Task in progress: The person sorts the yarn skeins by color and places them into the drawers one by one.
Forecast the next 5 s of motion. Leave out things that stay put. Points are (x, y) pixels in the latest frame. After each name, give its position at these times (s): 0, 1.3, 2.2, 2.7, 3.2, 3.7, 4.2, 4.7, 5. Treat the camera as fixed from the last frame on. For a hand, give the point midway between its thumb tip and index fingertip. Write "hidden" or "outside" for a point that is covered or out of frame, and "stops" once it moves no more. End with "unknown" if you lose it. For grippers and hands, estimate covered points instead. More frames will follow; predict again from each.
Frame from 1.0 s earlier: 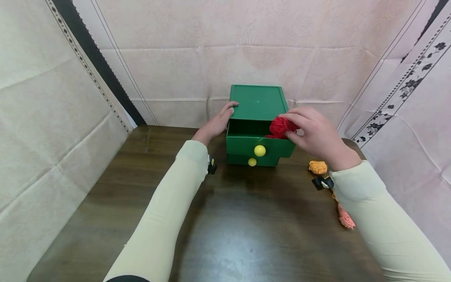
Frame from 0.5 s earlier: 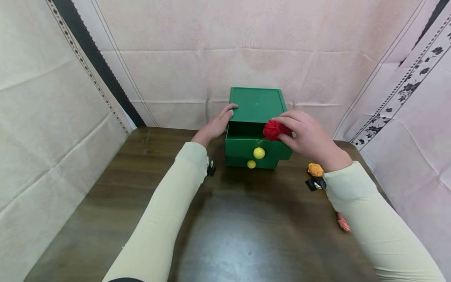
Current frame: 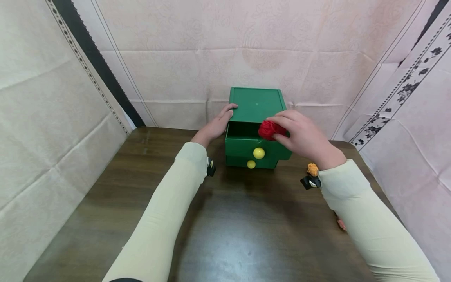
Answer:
red yarn skein: (270, 130) (252, 129) (246, 132) stops
right hand: (268, 130) (252, 132) (255, 133) (257, 142) (257, 150) (254, 156) (253, 158) (254, 154) (255, 150)

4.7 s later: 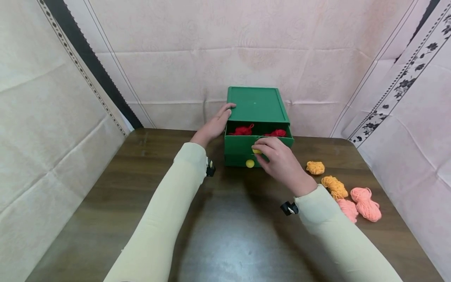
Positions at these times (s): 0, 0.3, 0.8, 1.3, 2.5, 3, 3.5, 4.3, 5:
green top drawer with yellow knob: (257, 143) (257, 139) (256, 135) (255, 131) stops
right hand: (252, 153) (253, 149) (252, 143) (252, 139) (253, 136) (255, 135) (256, 138) (253, 147) (247, 150)

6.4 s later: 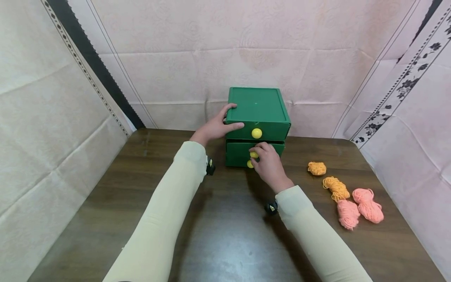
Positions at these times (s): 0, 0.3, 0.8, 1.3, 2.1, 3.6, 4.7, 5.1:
green middle drawer with yellow knob: (254, 150) (254, 151) (254, 153) (255, 155) (255, 158) (256, 163) stops
right hand: (248, 156) (248, 157) (248, 159) (248, 163) (249, 168) (250, 176) (276, 160) (288, 156)

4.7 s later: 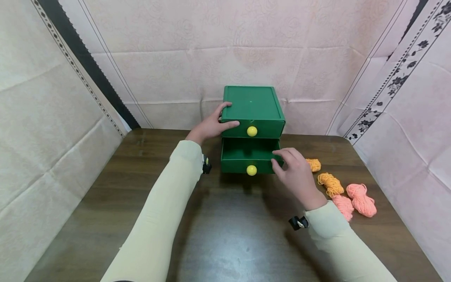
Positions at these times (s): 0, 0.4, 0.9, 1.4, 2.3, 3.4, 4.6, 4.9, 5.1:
larger orange yarn skein: (330, 184) (330, 184) (330, 184) (330, 184) hidden (327, 179) (326, 172) (323, 167) (322, 164)
right hand: (271, 157) (283, 154) (290, 154) (297, 157) (314, 165) (323, 176) (323, 171) (322, 167) (320, 165)

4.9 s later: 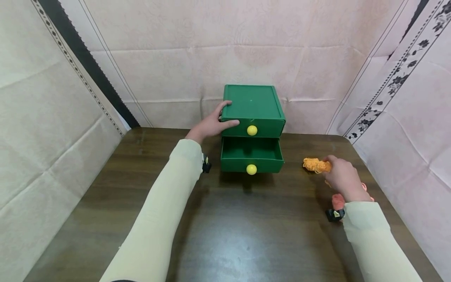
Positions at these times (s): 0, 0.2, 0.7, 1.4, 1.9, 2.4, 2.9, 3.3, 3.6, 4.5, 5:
larger orange yarn skein: (324, 167) (323, 164) (319, 158) (312, 151) (304, 147) (297, 144) (290, 142) (284, 141) (280, 141) (263, 144) (256, 146)
right hand: (322, 167) (321, 164) (318, 157) (311, 151) (303, 147) (296, 144) (288, 142) (282, 142) (278, 142) (262, 144) (254, 146)

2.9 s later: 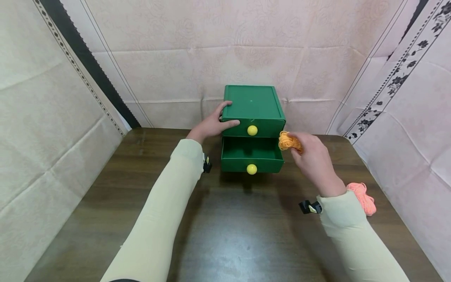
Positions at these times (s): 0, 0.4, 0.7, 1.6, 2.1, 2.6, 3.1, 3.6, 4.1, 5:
larger orange yarn skein: (290, 142) (284, 141) (280, 141) (264, 144) (256, 146) (251, 146) (247, 147) (242, 148) (237, 156) (237, 156)
right hand: (288, 142) (283, 142) (278, 142) (262, 144) (254, 146) (249, 147) (245, 147) (241, 148) (245, 148) (257, 144)

